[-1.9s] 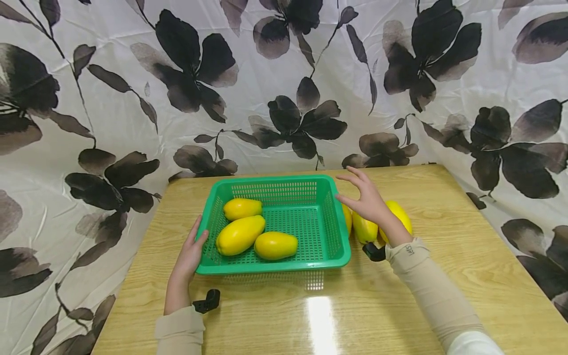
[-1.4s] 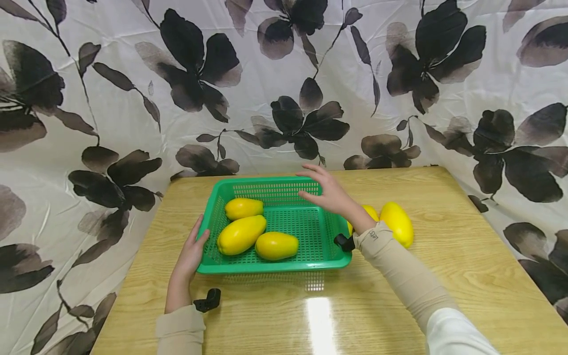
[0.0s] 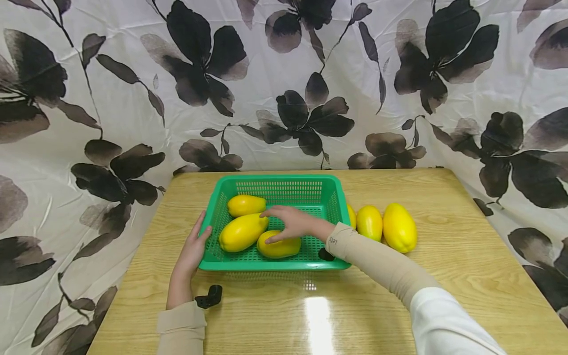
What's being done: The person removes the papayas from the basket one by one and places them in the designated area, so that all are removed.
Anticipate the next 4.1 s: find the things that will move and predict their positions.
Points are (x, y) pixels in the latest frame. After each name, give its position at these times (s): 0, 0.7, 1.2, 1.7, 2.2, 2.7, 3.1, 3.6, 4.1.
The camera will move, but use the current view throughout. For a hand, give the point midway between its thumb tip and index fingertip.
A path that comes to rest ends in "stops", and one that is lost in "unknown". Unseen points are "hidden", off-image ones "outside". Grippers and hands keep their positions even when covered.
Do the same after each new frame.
small yellow papaya: (279, 245) (278, 244) (277, 245) (277, 245) (275, 240) (276, 232) (280, 222) (297, 206) (319, 203)
right hand: (255, 228) (257, 244) (259, 247) (259, 247) (257, 242) (256, 234) (260, 224) (275, 209) (296, 205)

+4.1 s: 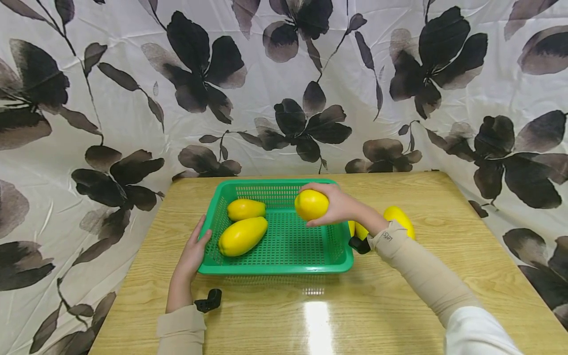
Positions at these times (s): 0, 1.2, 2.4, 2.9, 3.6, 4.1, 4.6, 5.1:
small yellow papaya: (318, 207) (359, 225) (372, 248) (364, 257) (362, 263) stops
right hand: (295, 208) (337, 225) (347, 246) (338, 254) (334, 261) (334, 260) (341, 254) (342, 242)

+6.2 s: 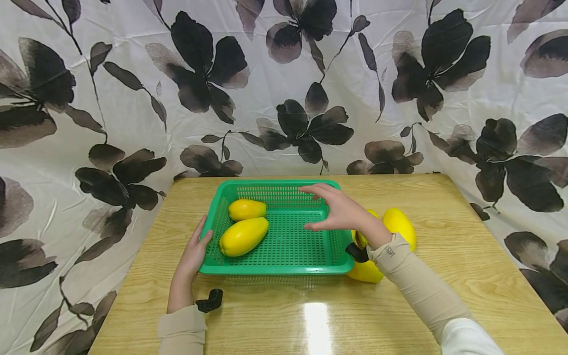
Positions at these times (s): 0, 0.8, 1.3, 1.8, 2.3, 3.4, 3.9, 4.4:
tapered yellow papaya: (247, 209) (247, 209) (247, 209) (244, 211) (247, 212) (263, 223) (266, 212) (272, 208)
right hand: (293, 207) (249, 204) (234, 208) (225, 214) (225, 214) (241, 224) (244, 213) (250, 210)

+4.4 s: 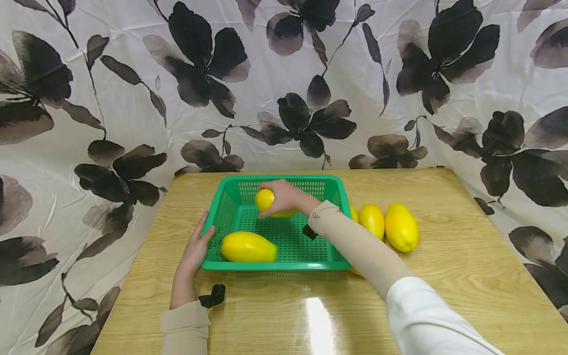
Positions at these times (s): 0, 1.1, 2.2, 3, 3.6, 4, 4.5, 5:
tapered yellow papaya: (274, 204) (301, 200) (335, 209) (365, 221) (381, 235) (390, 245) (394, 253) (391, 258)
right hand: (251, 206) (275, 201) (308, 207) (337, 216) (352, 228) (362, 237) (367, 243) (366, 247)

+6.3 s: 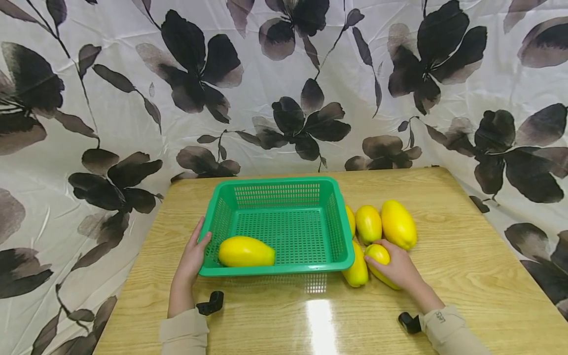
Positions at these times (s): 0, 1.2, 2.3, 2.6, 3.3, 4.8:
right hand: (359, 250) (362, 237) (312, 212) (294, 213) (278, 211) (226, 249)

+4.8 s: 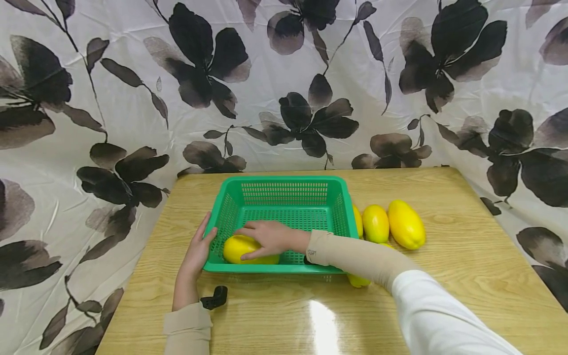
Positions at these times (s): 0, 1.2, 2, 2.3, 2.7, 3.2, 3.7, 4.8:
large yellow papaya: (250, 249) (251, 249) (251, 245) (255, 234) (267, 223) (289, 218) (311, 216) (397, 227)
right hand: (231, 246) (229, 249) (229, 245) (232, 233) (243, 222) (263, 215) (284, 212) (370, 214)

